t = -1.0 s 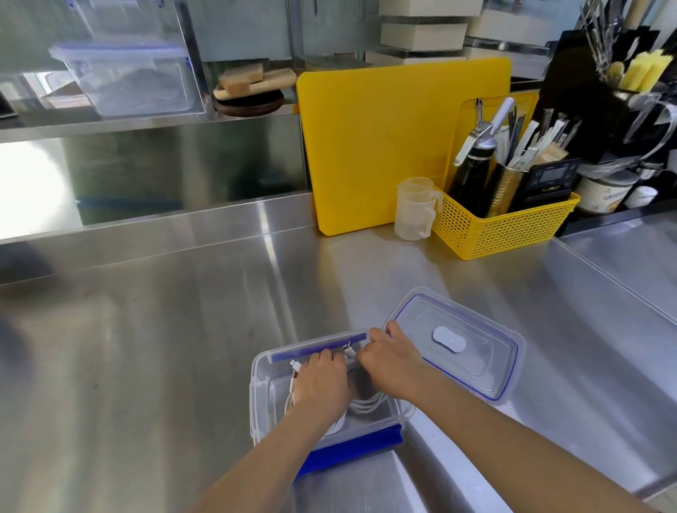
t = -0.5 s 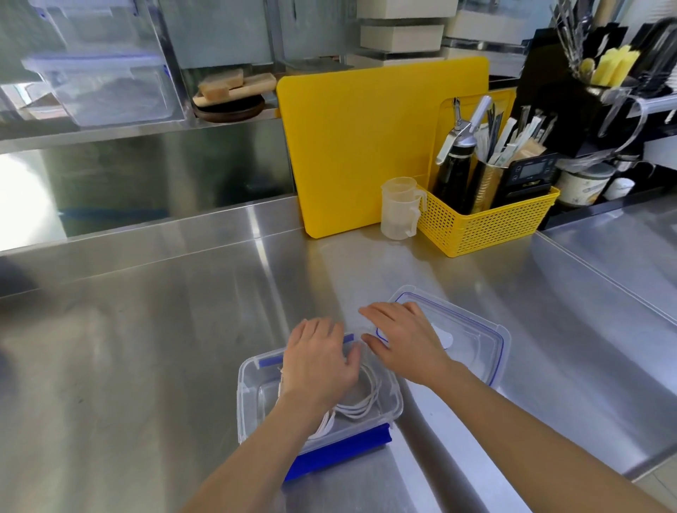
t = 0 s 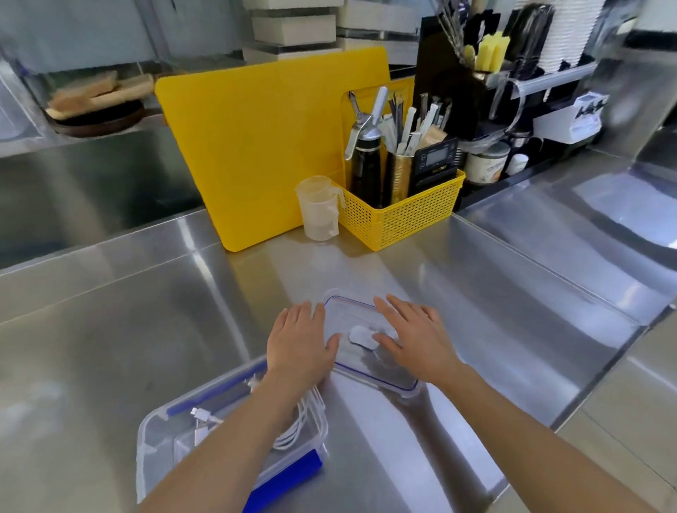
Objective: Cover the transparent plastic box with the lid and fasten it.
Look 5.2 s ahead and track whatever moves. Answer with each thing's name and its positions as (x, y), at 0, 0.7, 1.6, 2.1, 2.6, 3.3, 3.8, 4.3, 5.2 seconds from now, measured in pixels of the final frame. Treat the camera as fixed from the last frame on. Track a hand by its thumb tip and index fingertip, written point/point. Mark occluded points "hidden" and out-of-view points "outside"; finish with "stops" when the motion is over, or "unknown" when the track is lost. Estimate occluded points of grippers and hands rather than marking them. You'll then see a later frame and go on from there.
clear plastic lid with blue seal: (366, 343) (361, 341) (212, 341) (210, 414) (229, 431) (238, 426) (232, 407) (230, 408) (225, 409)
left hand: (337, 326)/(321, 295) (310, 321)/(305, 323) (146, 360)/(144, 349) (141, 425)/(145, 395) (157, 442)/(160, 410) (183, 402)/(193, 403) (207, 385)/(206, 371) (256, 498)/(274, 421) (272, 452)/(272, 409)
right hand: (374, 330)/(376, 296) (412, 313)/(409, 314) (263, 296)/(261, 273) (259, 362)/(264, 330) (278, 376)/(287, 344) (256, 350)/(264, 359) (249, 350)/(242, 337) (245, 347)/(244, 337) (206, 359)/(215, 346)

